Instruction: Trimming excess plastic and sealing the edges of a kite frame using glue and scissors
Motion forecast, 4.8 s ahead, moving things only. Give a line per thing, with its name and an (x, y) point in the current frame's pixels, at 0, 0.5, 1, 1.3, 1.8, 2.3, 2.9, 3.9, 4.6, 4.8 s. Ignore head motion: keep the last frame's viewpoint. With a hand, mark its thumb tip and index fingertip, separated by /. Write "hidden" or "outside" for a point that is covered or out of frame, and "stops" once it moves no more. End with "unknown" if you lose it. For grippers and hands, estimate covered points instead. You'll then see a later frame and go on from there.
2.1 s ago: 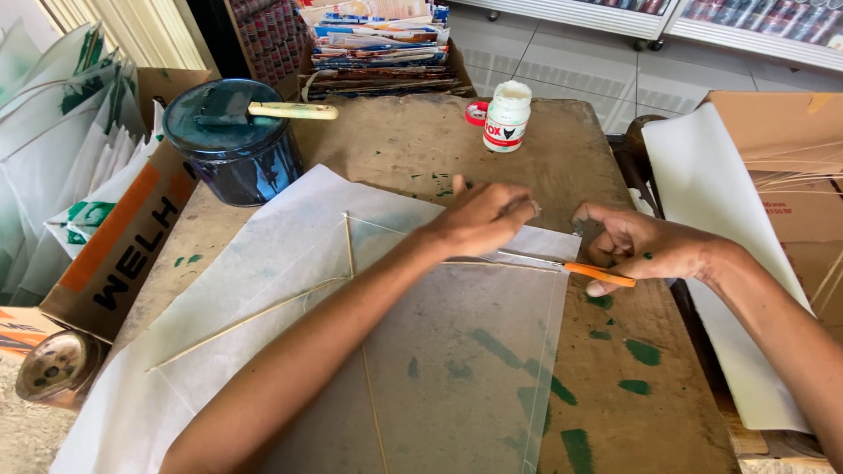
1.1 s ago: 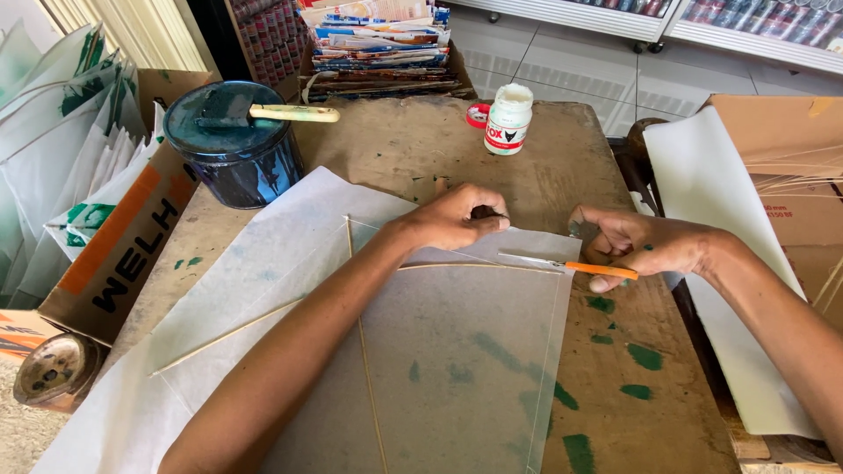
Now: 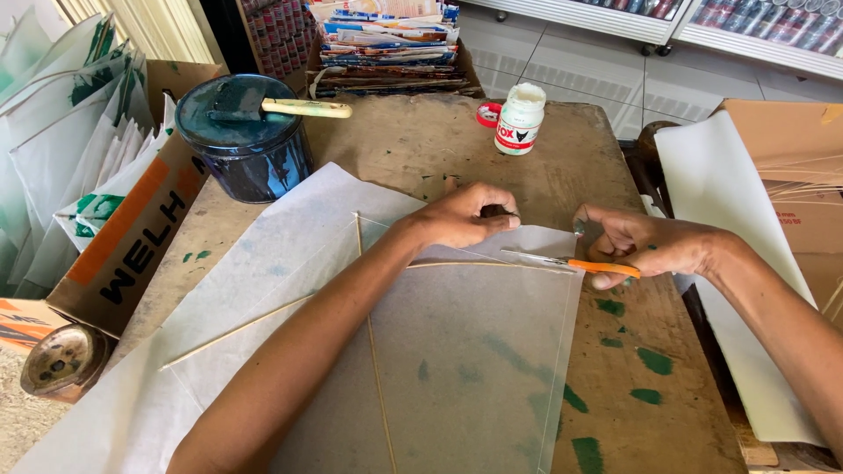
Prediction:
orange-handled scissors: (578, 263) (578, 265) (583, 265) (582, 266) (576, 265) (608, 270) (589, 230) (558, 244) stops
left hand: (518, 221)/(513, 231) (518, 221)/(513, 230) (526, 220)/(507, 229) (538, 232)/(514, 237) (534, 232)/(524, 240) (542, 244)/(522, 237) (524, 270)/(533, 236) (532, 278)/(537, 231) stops
right hand: (590, 289)/(564, 246) (589, 290)/(562, 246) (595, 291)/(568, 245) (593, 291)/(567, 243) (590, 288)/(564, 211) (630, 293)/(589, 235) (596, 265)/(590, 214) (560, 285)/(573, 214) stops

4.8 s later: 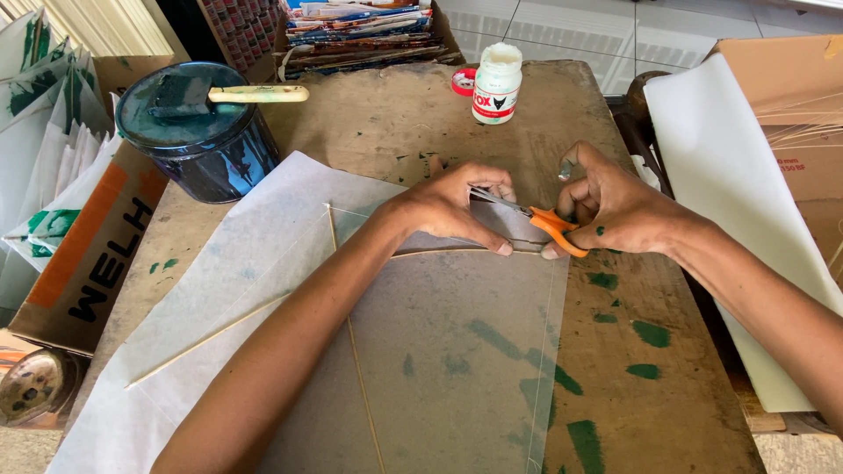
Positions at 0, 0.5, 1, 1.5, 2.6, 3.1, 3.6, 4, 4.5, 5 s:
orange-handled scissors: (540, 219) (545, 217) (538, 215) (551, 199) (593, 246) (597, 246) (589, 245) stops
translucent plastic kite sheet: (352, 332) (352, 336) (352, 335) (352, 333) (350, 338) (352, 341) (351, 341) (351, 340) (353, 332) (366, 322)
left hand: (514, 259)/(518, 202) (507, 257)/(519, 204) (505, 255)/(518, 200) (505, 244)/(512, 207) (484, 257)/(502, 207) (487, 257)/(510, 227) (484, 257)/(511, 221) (485, 258)/(510, 223) (496, 258)/(522, 214) (501, 260)/(527, 219)
right hand: (550, 257)/(556, 184) (551, 259)/(558, 183) (547, 256)/(561, 182) (548, 244)/(564, 176) (611, 279)/(615, 260) (612, 277)/(622, 259) (602, 275)/(613, 256) (599, 277)/(609, 259) (604, 270)/(567, 241) (598, 272)/(568, 244)

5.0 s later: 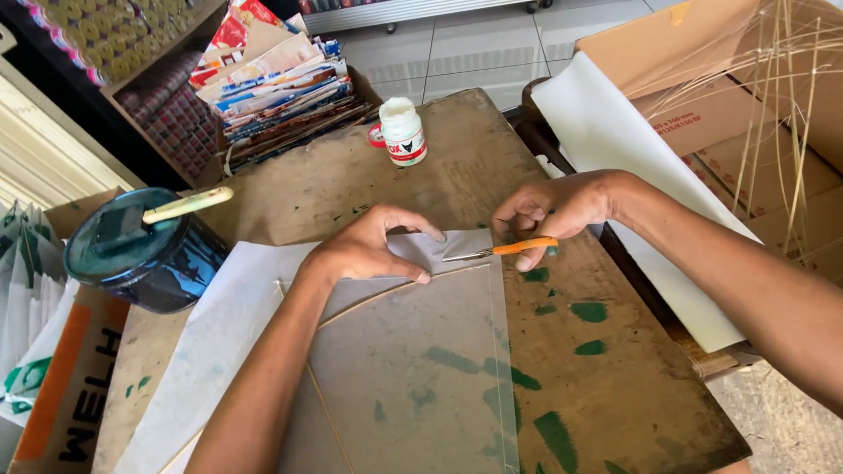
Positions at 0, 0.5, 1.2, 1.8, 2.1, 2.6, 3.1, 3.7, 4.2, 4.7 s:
orange-handled scissors: (502, 249) (500, 251) (487, 256) (481, 256) (480, 257) (478, 257) (473, 259) stops
left hand: (432, 287)/(447, 242) (432, 285)/(447, 239) (430, 285)/(444, 240) (428, 285)/(444, 240) (426, 285)/(443, 241) (426, 287)/(443, 240) (429, 286)/(443, 239) (427, 286)/(442, 242) (428, 284)/(442, 239) (410, 241)/(422, 230)
right hand: (520, 271)/(493, 253) (514, 273)/(486, 254) (503, 280)/(491, 264) (498, 282)/(496, 260) (496, 282)/(494, 261) (493, 283)/(477, 265) (489, 285)/(476, 266) (490, 283)/(477, 264) (487, 277)/(465, 259) (487, 274)/(450, 246)

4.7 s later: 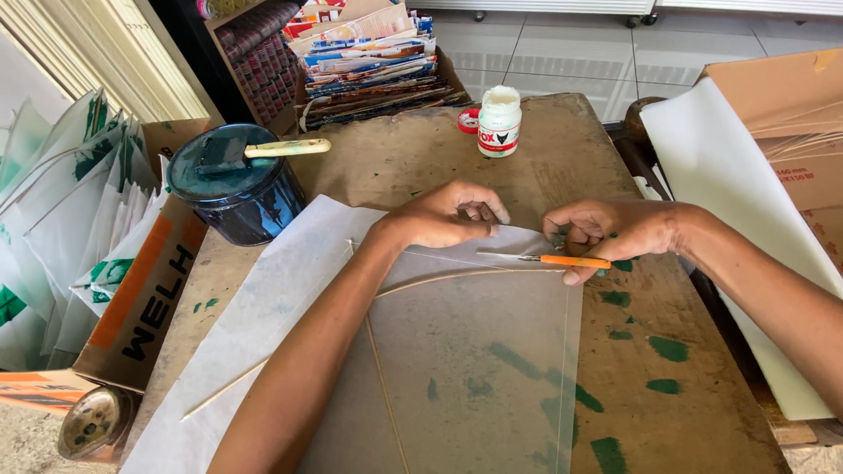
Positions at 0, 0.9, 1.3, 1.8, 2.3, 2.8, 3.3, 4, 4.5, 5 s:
right hand: (566, 283)/(527, 246) (562, 281)/(563, 255) (555, 281)/(551, 252) (551, 281)/(545, 253) (550, 282)/(550, 245) (553, 283)/(553, 252) (569, 284)/(553, 248) (563, 286)/(565, 250) (550, 285)/(542, 259) (547, 283)/(550, 251)

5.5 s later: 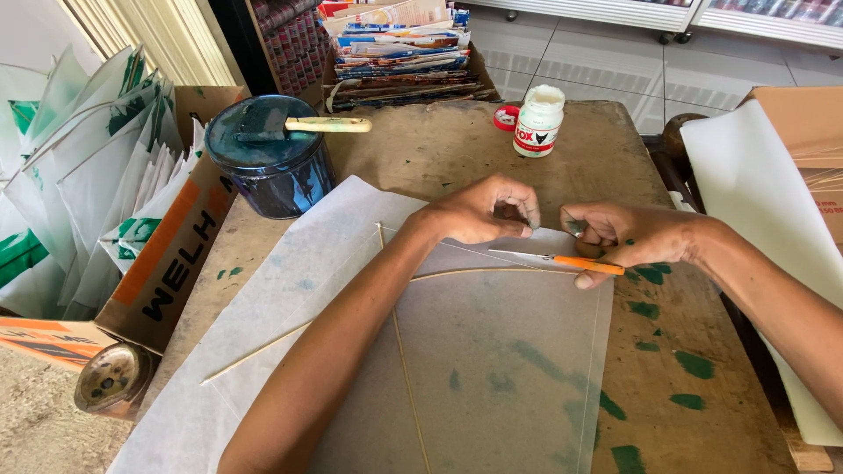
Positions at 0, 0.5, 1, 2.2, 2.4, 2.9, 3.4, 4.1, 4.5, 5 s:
orange-handled scissors: (562, 259) (556, 258) (549, 258) (534, 256) (536, 255) (533, 253) (530, 252) (523, 251) (515, 250) (511, 249)
left hand: (530, 234)/(535, 231) (530, 235)/(536, 231) (529, 235)/(536, 233) (507, 216)/(506, 214) (486, 212)/(479, 216) stops
right hand: (573, 288)/(586, 249) (566, 286)/(564, 255) (559, 286)/(564, 250) (546, 284)/(540, 242) (548, 282)/(526, 214) (545, 281)/(548, 239) (543, 279)/(547, 239) (534, 278)/(538, 237) (526, 276)/(527, 240) (523, 277)/(527, 237)

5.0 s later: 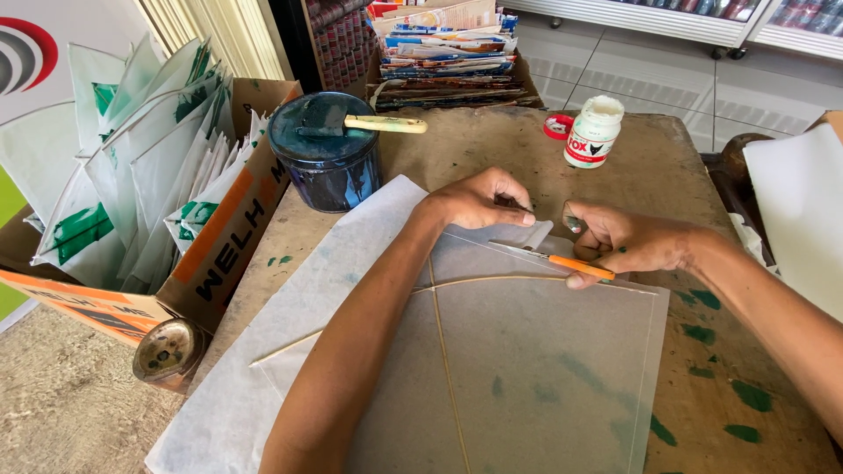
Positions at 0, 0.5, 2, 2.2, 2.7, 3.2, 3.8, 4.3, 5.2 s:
orange-handled scissors: (557, 259) (554, 258) (540, 254) (540, 255) (539, 253) (534, 252) (528, 250) (523, 248) (512, 245)
left hand: (534, 223)/(528, 225) (535, 222)/(528, 225) (539, 220)/(536, 218) (534, 205)/(516, 216) (487, 211)/(486, 214) stops
right hand: (569, 289)/(575, 248) (564, 288)/(574, 246) (555, 280)/(527, 222) (549, 283)/(514, 229) (549, 283)/(533, 252) (542, 279)/(527, 251) (538, 277)/(535, 248) (532, 273)/(536, 245) (519, 269)/(517, 244)

